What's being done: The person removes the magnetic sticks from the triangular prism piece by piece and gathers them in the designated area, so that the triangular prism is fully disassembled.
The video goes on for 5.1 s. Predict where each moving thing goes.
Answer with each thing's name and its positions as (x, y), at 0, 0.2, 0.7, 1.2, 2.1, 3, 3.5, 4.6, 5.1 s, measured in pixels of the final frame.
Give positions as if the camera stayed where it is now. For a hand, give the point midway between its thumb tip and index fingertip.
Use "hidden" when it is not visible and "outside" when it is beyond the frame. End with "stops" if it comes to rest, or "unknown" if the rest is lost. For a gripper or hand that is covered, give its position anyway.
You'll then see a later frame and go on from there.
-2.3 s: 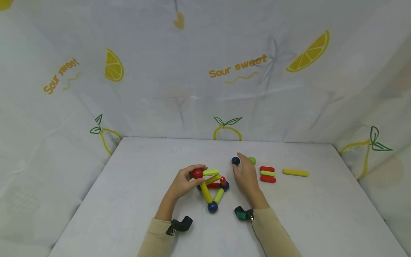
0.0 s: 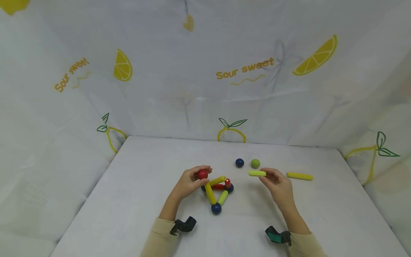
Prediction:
short lime magnetic stick: (258, 173) (266, 179) (273, 186) stops
short red magnetic stick: (227, 183) (227, 183) (227, 183) (227, 183) (227, 183) (227, 183) (228, 182) (236, 177) (253, 180)
right hand: (265, 174) (276, 181) (282, 186) (283, 187) (282, 183) (235, 181) (229, 182) (243, 175) (260, 178)

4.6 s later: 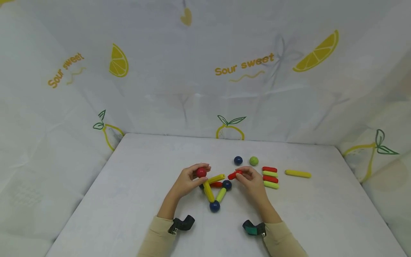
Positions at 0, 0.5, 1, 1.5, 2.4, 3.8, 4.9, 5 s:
short red magnetic stick: (235, 175) (251, 179) (265, 187) (268, 187) stops
long yellow magnetic stick: (216, 178) (216, 178) (216, 178) (216, 178) (216, 178) (216, 180) (280, 172) (287, 173)
left hand: (213, 173) (213, 173) (213, 173) (213, 173) (211, 178) (212, 182) stops
right hand: (242, 173) (259, 177) (272, 187) (278, 188) (278, 186) (226, 180) (295, 171) (302, 173)

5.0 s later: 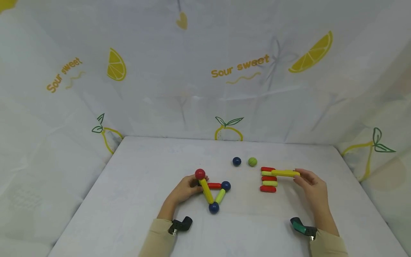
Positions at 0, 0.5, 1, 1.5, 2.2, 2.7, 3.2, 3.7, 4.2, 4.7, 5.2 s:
long yellow magnetic stick: (285, 173) (296, 177) stops
dark blue magnetic ball: (226, 186) (226, 186) (226, 186) (226, 186) (226, 186) (227, 186) (228, 187) (229, 187) (234, 184) (242, 173) (244, 169)
left hand: (211, 184) (211, 184) (211, 183) (211, 184) (217, 185) (218, 185) (218, 186) (219, 186) (217, 185) stops
right hand: (301, 173) (311, 177) (319, 178) (319, 180) (269, 169) (231, 184) (229, 188) (230, 190) (235, 184) (245, 171) (247, 168)

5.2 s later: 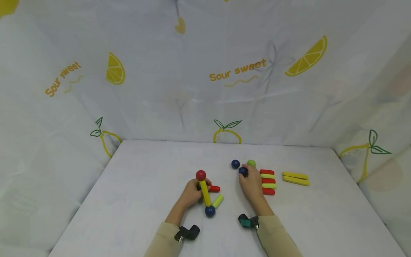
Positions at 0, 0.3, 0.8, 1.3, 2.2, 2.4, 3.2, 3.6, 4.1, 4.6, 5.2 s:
red magnetic ball: (201, 175) (201, 175) (201, 175) (201, 175) (202, 175) (203, 174) (217, 168) (225, 169) stops
right hand: (246, 170) (248, 170) (242, 168) (213, 174) (206, 173) (207, 172) (221, 166) (228, 169) (229, 168) (229, 168) (210, 174)

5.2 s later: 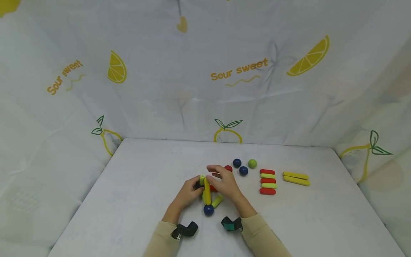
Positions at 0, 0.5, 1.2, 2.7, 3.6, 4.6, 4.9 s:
short lime magnetic stick: (202, 180) (202, 179) (202, 173) (268, 196) hidden (268, 197) (268, 197)
right hand: (211, 173) (203, 179) (209, 172) (279, 194) (266, 188) (211, 179) (211, 182)

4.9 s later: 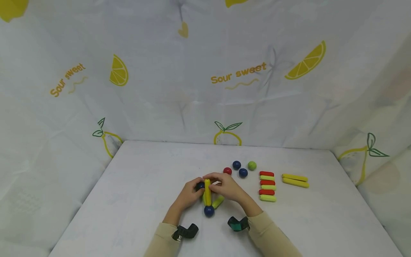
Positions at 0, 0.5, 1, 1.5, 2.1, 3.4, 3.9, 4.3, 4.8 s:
long yellow magnetic stick: (208, 193) (210, 192) (214, 183) (242, 176) (289, 181) (295, 187) stops
right hand: (211, 183) (214, 185) (223, 178) (257, 175) (305, 182) (318, 186) (291, 178) (259, 183) (227, 185)

